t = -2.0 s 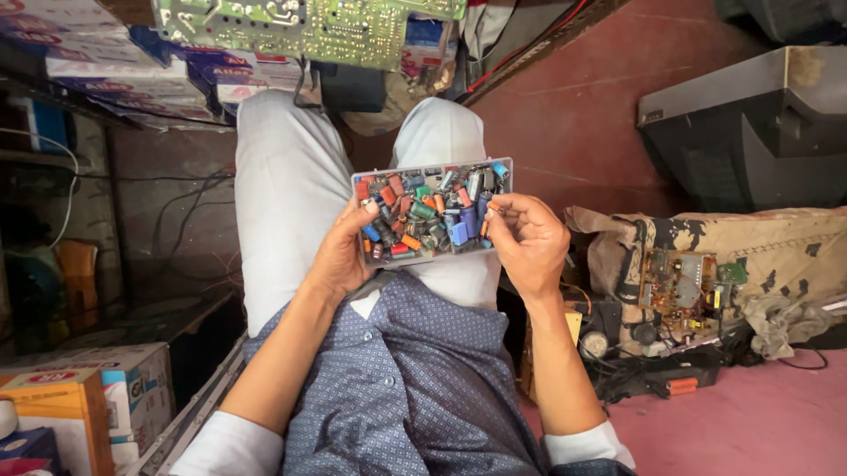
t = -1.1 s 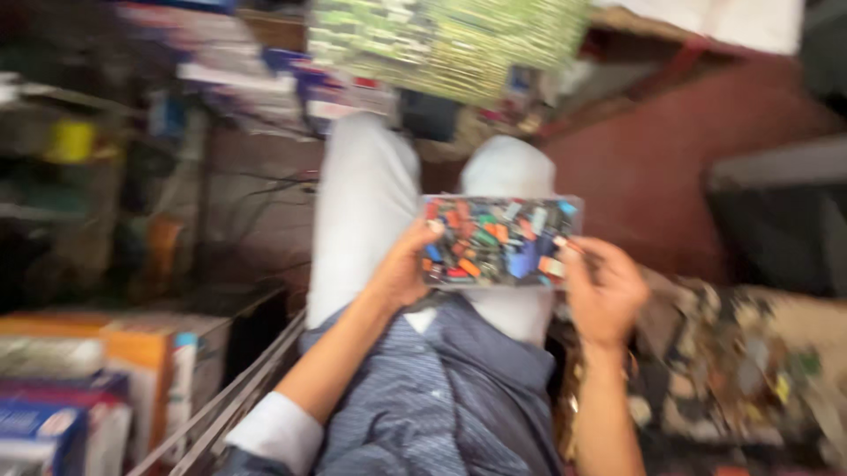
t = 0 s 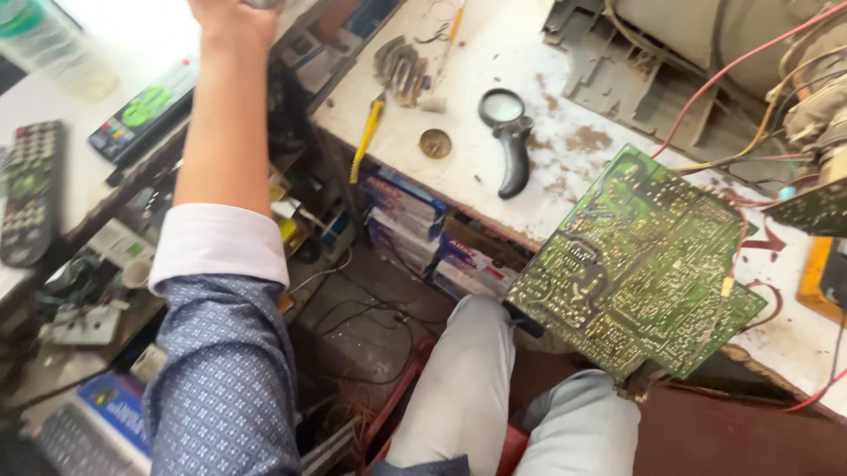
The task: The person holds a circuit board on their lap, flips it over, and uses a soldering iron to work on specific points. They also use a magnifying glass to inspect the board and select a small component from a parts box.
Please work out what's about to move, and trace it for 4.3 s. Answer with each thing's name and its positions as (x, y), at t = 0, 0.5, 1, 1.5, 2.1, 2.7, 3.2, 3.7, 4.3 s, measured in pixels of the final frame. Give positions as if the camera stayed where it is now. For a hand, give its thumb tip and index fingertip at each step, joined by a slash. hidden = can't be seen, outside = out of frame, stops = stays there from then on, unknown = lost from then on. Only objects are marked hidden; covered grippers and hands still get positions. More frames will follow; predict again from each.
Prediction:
small orange capacitor: hidden hidden hidden hidden hidden hidden (399, 168) (387, 241) (373, 330)
yellow soldering iron: (372, 122) (372, 122) (372, 122) (372, 122) (372, 122) (372, 122) (372, 122) (366, 127) (440, 263)

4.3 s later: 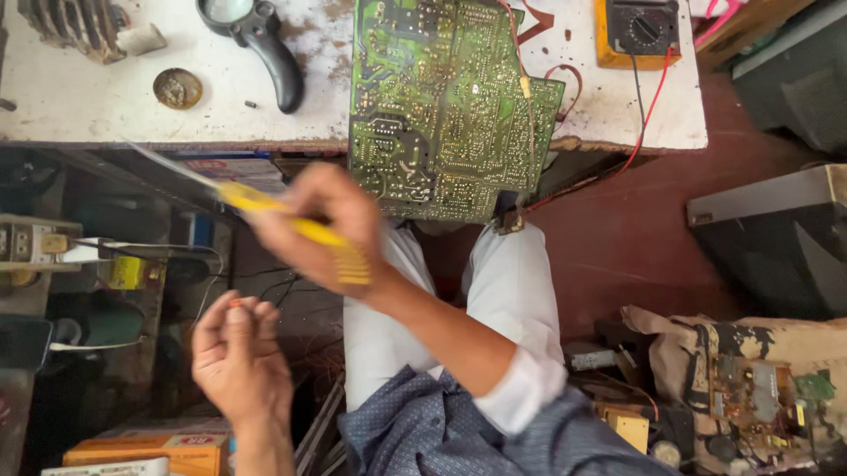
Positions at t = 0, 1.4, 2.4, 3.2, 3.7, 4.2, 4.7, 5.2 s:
small orange capacitor: (237, 304) hidden (759, 253) (539, 270) (559, 284) (544, 273) (531, 262) (518, 253)
yellow soldering iron: (249, 201) (495, 212) (721, 290) (835, 234) outside outside outside outside
large green and brown circuit board: (447, 112) (453, 108) (624, 148) (685, 130) (721, 133) (726, 134) (721, 131) (731, 133)
left hand: (236, 311)/(229, 299) (349, 73)/(353, 73) (737, 254)/(746, 246) (533, 271)/(540, 273) (556, 287)/(559, 286) (603, 308)/(615, 272) (601, 255)/(603, 244) (517, 253)/(520, 253)
right hand: (278, 221)/(303, 214) (461, 229)/(490, 215) (662, 313)/(715, 311) (801, 223)/outside outside outside outside outside

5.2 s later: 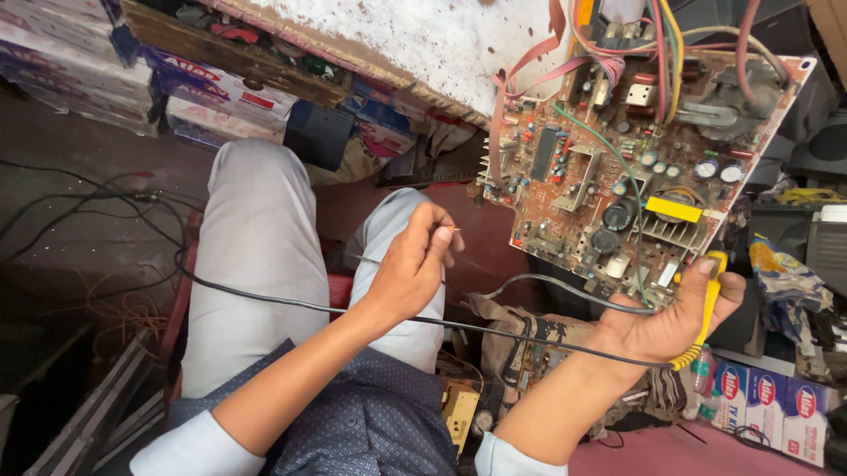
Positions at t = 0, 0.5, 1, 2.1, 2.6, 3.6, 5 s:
small orange capacitor: (450, 230) (555, 334) hidden (253, 53) (238, 65) (205, 88) (360, 197)
yellow soldering iron: (713, 275) (648, 319) (520, 263) (466, 232) (504, 165) (525, 237) (588, 190)
large green and brown circuit board: (633, 172) (608, 188) (490, 124) (434, 85) (464, 10) (444, 52) (444, 52)
left hand: (450, 230)/(450, 230) (544, 335)/(553, 328) (331, 171)/(345, 166) (246, 52)/(261, 56) outside (209, 91)/(206, 88) (356, 206)/(354, 193)
right hand: (709, 266)/(724, 276) (618, 296)/(635, 314) (465, 257)/(503, 267) (410, 220)/(456, 229) (446, 156)/(491, 165) (501, 251)/(516, 234) (592, 182)/(587, 182)

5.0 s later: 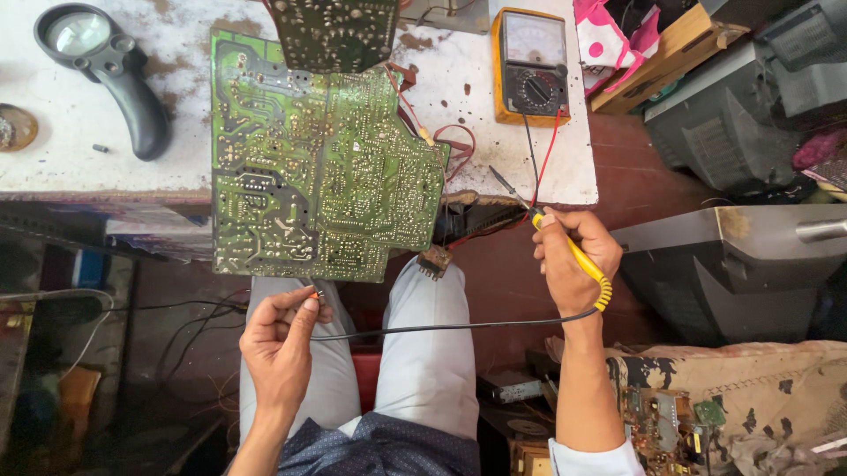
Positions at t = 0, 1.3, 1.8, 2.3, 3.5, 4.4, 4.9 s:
small orange capacitor: (315, 295) (317, 295) (323, 293) (348, 283) (325, 295) (333, 231) (348, 247)
yellow soldering iron: (548, 225) (539, 233) (544, 237) (576, 280) (446, 264) (456, 169) (467, 209)
large green and brown circuit board: (322, 161) (322, 161) (322, 161) (322, 161) (327, 211) (341, 133) (338, 155)
left hand: (311, 304)/(311, 292) (313, 304)/(313, 294) (318, 304)/(317, 293) (342, 291)/(340, 282) (326, 303)/(323, 297) (333, 237)/(328, 231) (348, 253)/(339, 248)
right hand: (549, 216)/(545, 217) (544, 223)/(541, 236) (554, 226)/(550, 238) (593, 278)/(589, 285) (395, 264)/(418, 262) (403, 172)/(433, 172) (412, 215)/(439, 212)

